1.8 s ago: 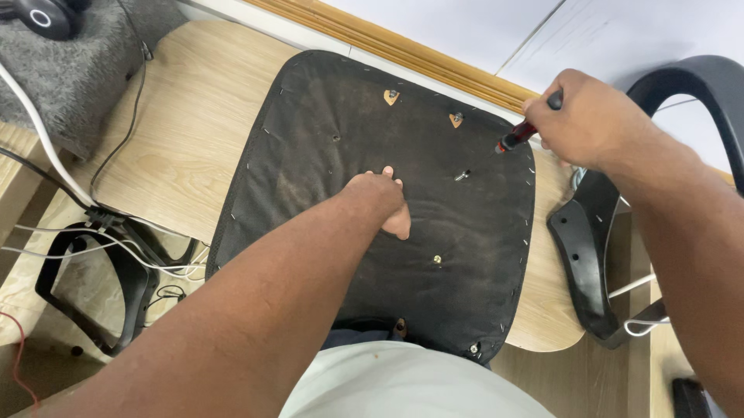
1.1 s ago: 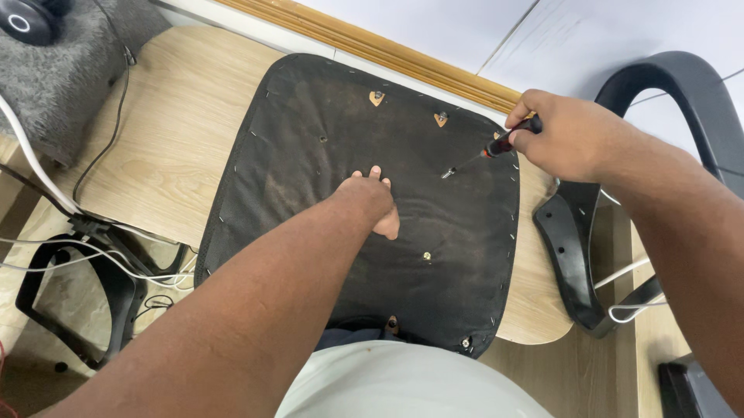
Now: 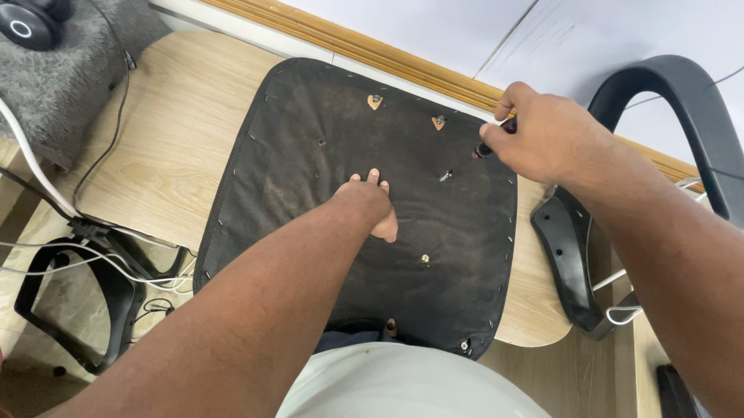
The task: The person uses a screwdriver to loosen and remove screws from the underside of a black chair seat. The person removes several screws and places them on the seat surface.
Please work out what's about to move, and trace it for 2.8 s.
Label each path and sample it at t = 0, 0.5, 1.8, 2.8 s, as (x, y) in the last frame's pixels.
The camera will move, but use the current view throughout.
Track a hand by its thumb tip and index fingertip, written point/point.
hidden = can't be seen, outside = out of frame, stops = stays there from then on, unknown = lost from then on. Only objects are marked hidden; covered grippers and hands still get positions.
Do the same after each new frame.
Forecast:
right hand: (495, 133)/(513, 117) (499, 131)/(514, 122) (492, 133)/(517, 140) (504, 136)/(530, 149)

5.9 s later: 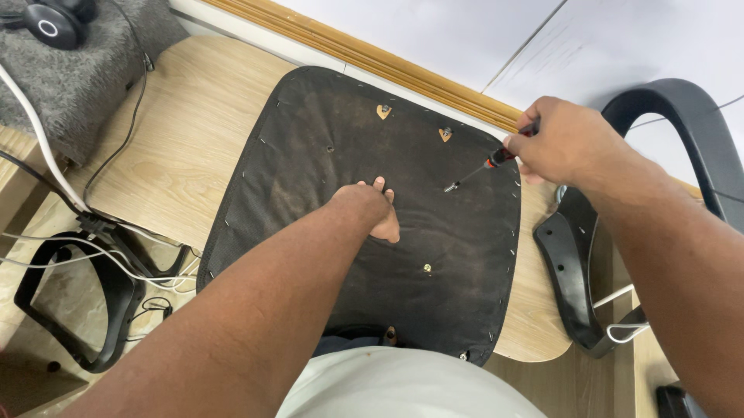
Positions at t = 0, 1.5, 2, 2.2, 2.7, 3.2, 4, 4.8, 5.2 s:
right hand: (509, 141)/(524, 140) (504, 161)/(524, 141) (481, 143)/(496, 138) (493, 140)/(496, 137) (515, 135)/(546, 160) (506, 164)/(533, 145) (519, 125)/(525, 122) (515, 132)/(517, 141) (519, 132)/(529, 139)

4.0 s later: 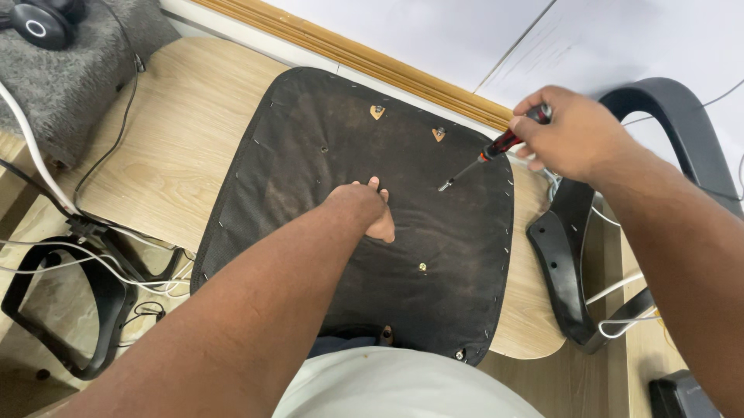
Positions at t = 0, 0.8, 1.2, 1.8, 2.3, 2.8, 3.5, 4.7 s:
right hand: (515, 124)/(520, 121) (510, 131)/(512, 139) (515, 131)/(524, 138) (514, 136)/(518, 138) (509, 138)/(514, 135) (518, 129)/(526, 139) (497, 157)/(509, 136) (497, 154)/(508, 149)

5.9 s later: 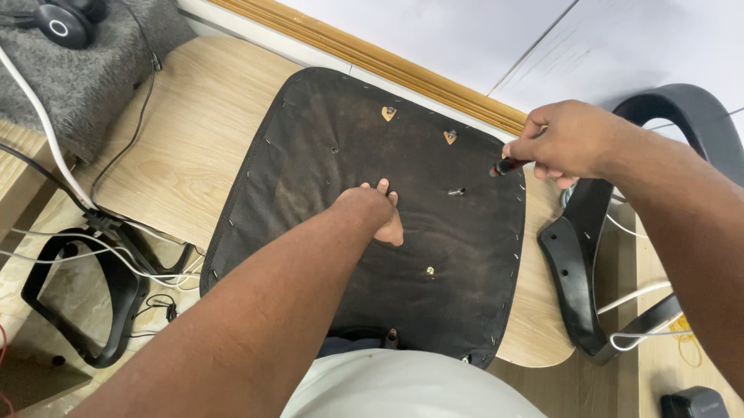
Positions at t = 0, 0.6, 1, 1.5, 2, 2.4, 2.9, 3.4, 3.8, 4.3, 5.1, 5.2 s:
red and black screwdriver: (506, 166) (510, 158) (507, 170) (501, 154) (506, 160) (501, 174) (517, 171) (504, 195) (466, 248) (465, 248) (457, 251) (456, 250)
long black screw: (457, 192) (454, 185) (452, 187) (456, 185) (459, 189) (447, 201) (447, 201) (441, 197) (437, 194) (445, 168) stops
right hand: (509, 154)/(529, 162) (524, 143)/(533, 143) (512, 151)/(538, 175) (503, 117)/(522, 133) (513, 138)/(545, 120) (506, 189)/(503, 171) (542, 161)/(552, 157) (525, 204)/(532, 199) (457, 268)/(463, 268) (454, 268)/(464, 272) (445, 272)/(462, 278) (444, 273)/(461, 280)

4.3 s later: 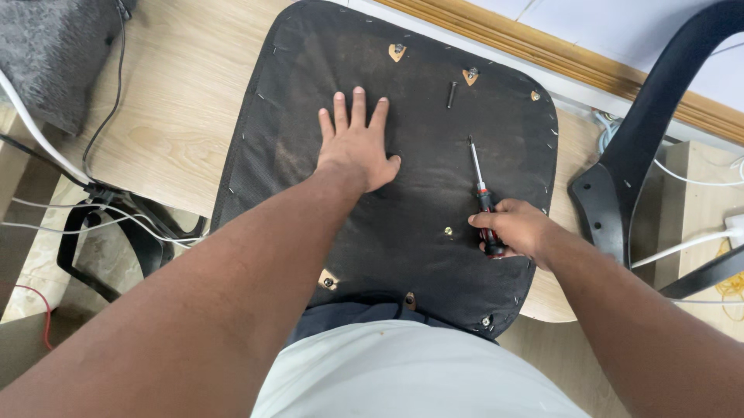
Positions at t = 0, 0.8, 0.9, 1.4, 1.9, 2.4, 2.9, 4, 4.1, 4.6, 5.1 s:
red and black screwdriver: (484, 197) (475, 200) (474, 199) (480, 187) (474, 175) (468, 183) (498, 162) (463, 151) (462, 154) (442, 178) (447, 174)
left hand: (393, 159)/(380, 98) (440, 245)/(458, 199) (441, 249)/(458, 198) (417, 185)/(417, 134) (434, 224)/(460, 181) (394, 172)/(393, 126) (415, 196)/(438, 160) (400, 198)/(426, 166) (401, 199)/(426, 167) (404, 206)/(423, 160) (417, 190)/(422, 157)
right hand: (472, 220)/(482, 223) (462, 224)/(481, 229) (461, 225)/(479, 231) (471, 214)/(475, 217) (466, 204)/(465, 188) (463, 213)/(461, 199) (479, 185)/(482, 172) (471, 177)/(466, 129) (467, 184)/(464, 135) (436, 197)/(438, 152) (440, 190)/(439, 162)

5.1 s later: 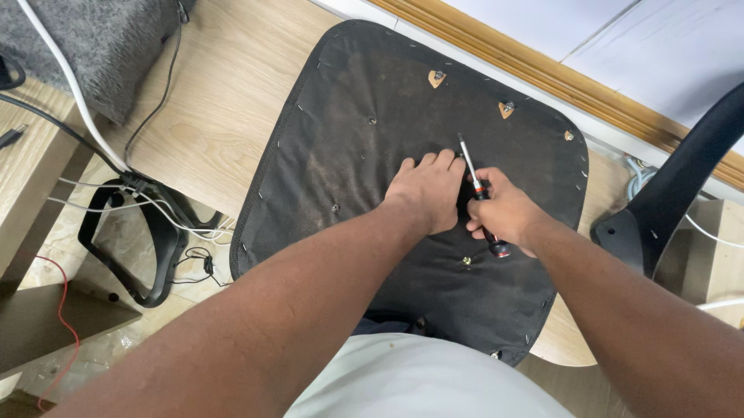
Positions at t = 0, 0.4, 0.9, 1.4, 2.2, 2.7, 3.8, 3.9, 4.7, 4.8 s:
red and black screwdriver: (480, 195) (484, 197) (482, 212) (485, 215) (393, 192) stops
long black screw: (497, 147) (497, 147) (497, 147) (485, 146) (487, 169) (487, 182) (523, 183) (521, 180) (508, 178) (506, 180)
left hand: (448, 207)/(456, 174) (443, 212)/(454, 185) (444, 221)/(474, 180) (445, 208)/(465, 181) (457, 180)/(458, 167) (446, 209)/(461, 174) (435, 241)/(449, 160) stops
right hand: (470, 209)/(472, 180) (473, 216)/(484, 190) (475, 228)/(490, 180) (474, 230)/(475, 189) (465, 184)/(463, 175) (495, 185)/(492, 179) (524, 179)/(521, 177) (526, 178)/(524, 176) (512, 172)/(508, 173) (511, 177)/(508, 175)

